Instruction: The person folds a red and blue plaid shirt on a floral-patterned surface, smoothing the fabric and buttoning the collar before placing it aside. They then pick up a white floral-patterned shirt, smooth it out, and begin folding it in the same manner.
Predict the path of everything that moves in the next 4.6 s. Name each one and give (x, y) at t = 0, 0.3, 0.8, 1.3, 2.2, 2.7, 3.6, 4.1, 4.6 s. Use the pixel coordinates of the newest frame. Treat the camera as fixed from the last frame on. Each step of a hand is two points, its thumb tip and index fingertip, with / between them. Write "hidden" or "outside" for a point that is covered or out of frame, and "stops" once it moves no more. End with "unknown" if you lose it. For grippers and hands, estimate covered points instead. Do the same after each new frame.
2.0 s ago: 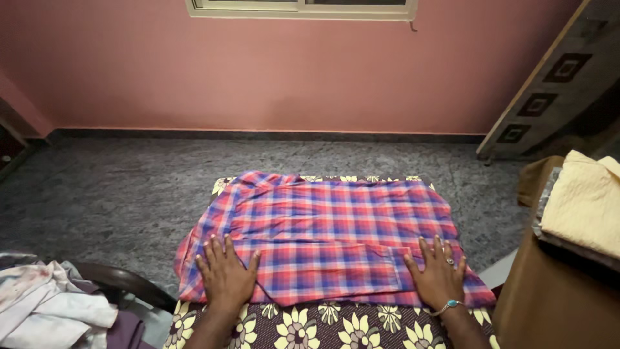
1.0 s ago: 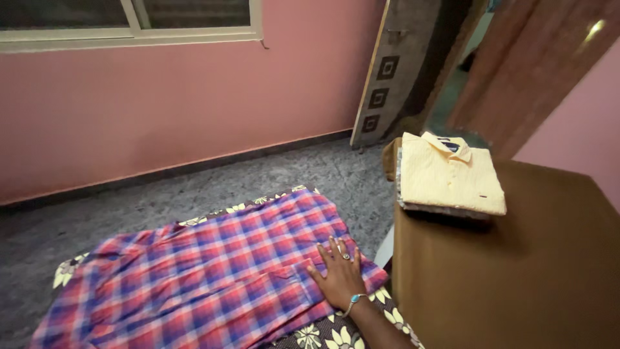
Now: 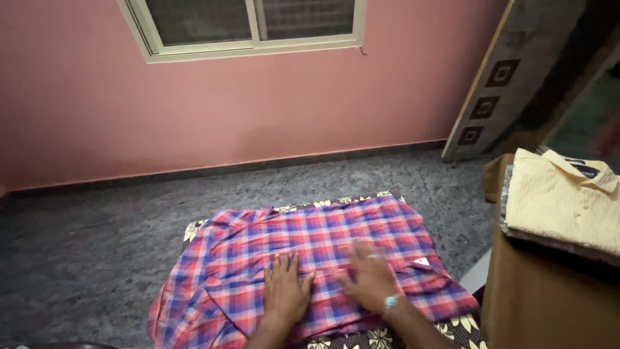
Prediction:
red and blue plaid shirt: (308, 271) (309, 276) (300, 269) (306, 272) (304, 268) (305, 275) (306, 278) (306, 284) (299, 289)
left hand: (314, 271)/(294, 251) (296, 274)/(273, 257) (274, 347)/(270, 333) (272, 345)/(271, 338) (251, 268)/(215, 253) (218, 220)/(209, 222) (207, 273)/(193, 258) (279, 285)/(259, 266) (278, 282)/(264, 265)
right hand: (335, 279)/(346, 250) (323, 273)/(328, 250) (403, 312)/(401, 303) (400, 313)/(398, 306) (381, 253)/(390, 232) (379, 204)/(375, 198) (416, 245)/(415, 238) (254, 223)/(264, 216) (229, 220)/(224, 213)

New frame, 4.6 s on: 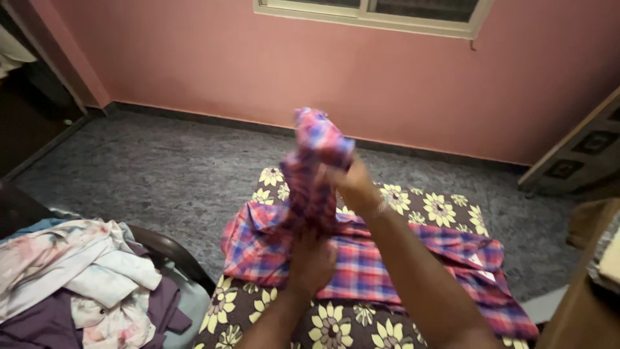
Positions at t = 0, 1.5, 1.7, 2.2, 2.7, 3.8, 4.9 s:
left hand: (338, 244)/(327, 225) (300, 217)/(290, 207) (307, 228)/(286, 208) (360, 250)/(342, 226) (299, 230)/(273, 208) stops
right hand: (319, 173)/(315, 165) (464, 267)/(460, 261) (476, 260)/(472, 256) (367, 253)/(376, 230) (448, 248)/(475, 235) outside/(449, 337) (507, 244)/(507, 242)

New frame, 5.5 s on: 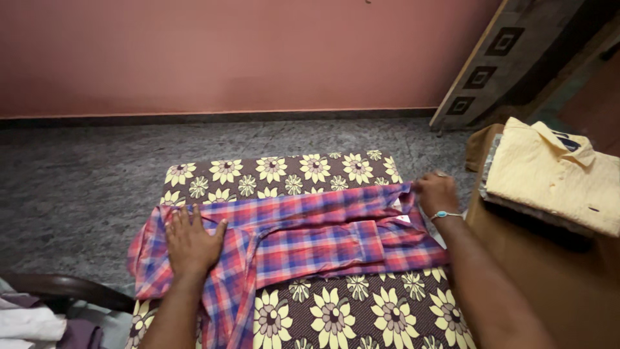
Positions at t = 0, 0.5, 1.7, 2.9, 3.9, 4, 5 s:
left hand: (224, 221)/(192, 205) (221, 220)/(187, 205) (222, 225)/(189, 207) (213, 235)/(209, 225) (231, 283)/(231, 263) (222, 288)/(225, 261) (203, 203)/(206, 200)
right hand: (420, 192)/(415, 192) (389, 206)/(386, 201) outside/(237, 344) (263, 328)/(254, 272) (350, 231)/(351, 221) (368, 208)/(364, 204) (382, 200)/(389, 190)

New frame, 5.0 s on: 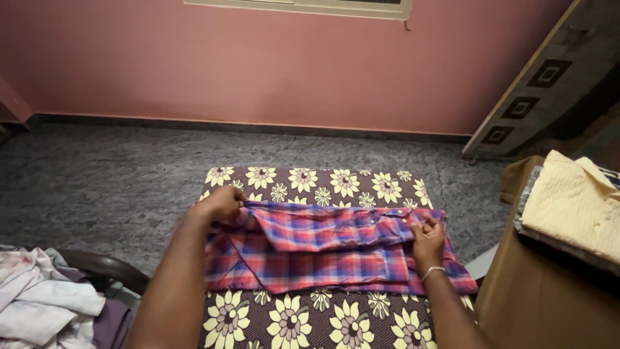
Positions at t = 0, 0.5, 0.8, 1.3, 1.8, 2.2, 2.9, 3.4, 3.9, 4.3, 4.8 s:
red and blue plaid shirt: (325, 247) (318, 250) (317, 250) (315, 250) (315, 252) (316, 251) (315, 251) (310, 250) (281, 250) (270, 244) (271, 247)
left hand: (241, 207)/(243, 204) (295, 238)/(281, 222) (289, 245)/(276, 222) (268, 239)/(268, 231) (300, 232)/(282, 222) (318, 250)/(293, 222) (335, 244)/(305, 221) (327, 236)/(303, 215) (320, 222)/(324, 220) (307, 217)/(313, 222) (308, 229)/(299, 220)
right hand: (414, 224)/(422, 215) (405, 229)/(410, 219) (410, 228)/(411, 220) (415, 228)/(419, 224) (413, 228)/(414, 228) (401, 223)/(405, 213) (406, 230)/(420, 216) (419, 230)/(448, 234) (379, 218)/(371, 197) (319, 306)/(319, 260) (311, 266)/(314, 244)

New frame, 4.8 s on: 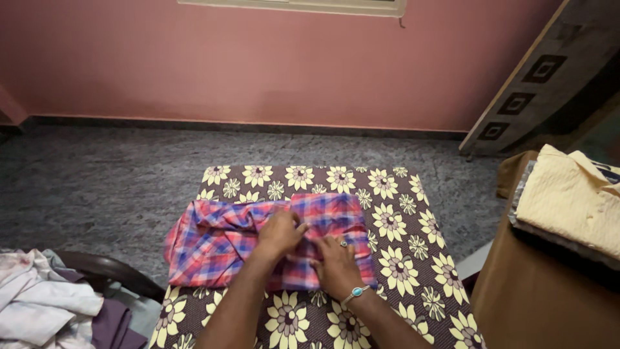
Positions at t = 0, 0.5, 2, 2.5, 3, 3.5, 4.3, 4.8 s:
red and blue plaid shirt: (268, 242) (266, 241) (265, 241) (263, 239) (266, 243) (269, 237) (302, 226) (290, 241)
left hand: (305, 223)/(295, 214) (294, 228)/(281, 208) (327, 213)/(304, 191) (304, 191)/(300, 192) (334, 230)/(319, 205) (317, 227)/(310, 215) (285, 203)/(282, 199) (281, 231)/(267, 209)
right hand: (309, 260)/(311, 237) (312, 255)/(305, 239) (328, 218)/(337, 196) (330, 221)/(345, 199) (329, 223)/(344, 203) (351, 224)/(356, 227) (314, 234)/(314, 218) (301, 251)/(307, 231)

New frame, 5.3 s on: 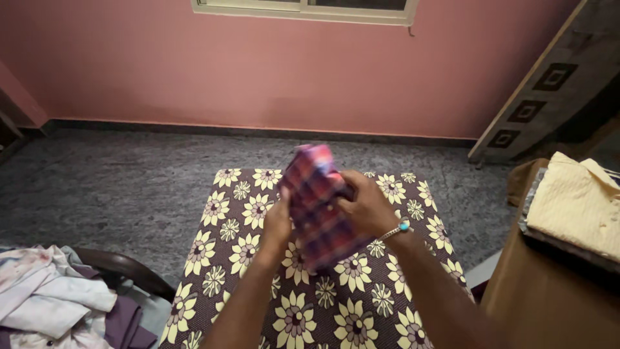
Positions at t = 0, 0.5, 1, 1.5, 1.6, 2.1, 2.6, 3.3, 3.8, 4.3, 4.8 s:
red and blue plaid shirt: (320, 208) (340, 243) (338, 245) (340, 244) (339, 244) (341, 239) (341, 232) (340, 228) (338, 232) (335, 233) (340, 230)
left hand: (284, 188)/(298, 201) (290, 229)/(286, 227) (336, 253)/(321, 235) (337, 240)/(320, 232) (336, 240)/(320, 228) (307, 221)/(284, 210) (336, 220)/(331, 218) (336, 210)/(336, 217) (336, 212)/(334, 218) (333, 221)/(331, 220) (331, 218)/(327, 208)
right hand: (335, 200)/(332, 181) (336, 291)/(339, 275) (343, 257)/(357, 239) (341, 254)/(359, 234) (342, 253)/(360, 237) (366, 227)/(371, 225) (356, 220)/(350, 211) (351, 218)/(349, 215) (340, 222)/(340, 214) (337, 221)/(335, 215) (348, 218)/(348, 214)

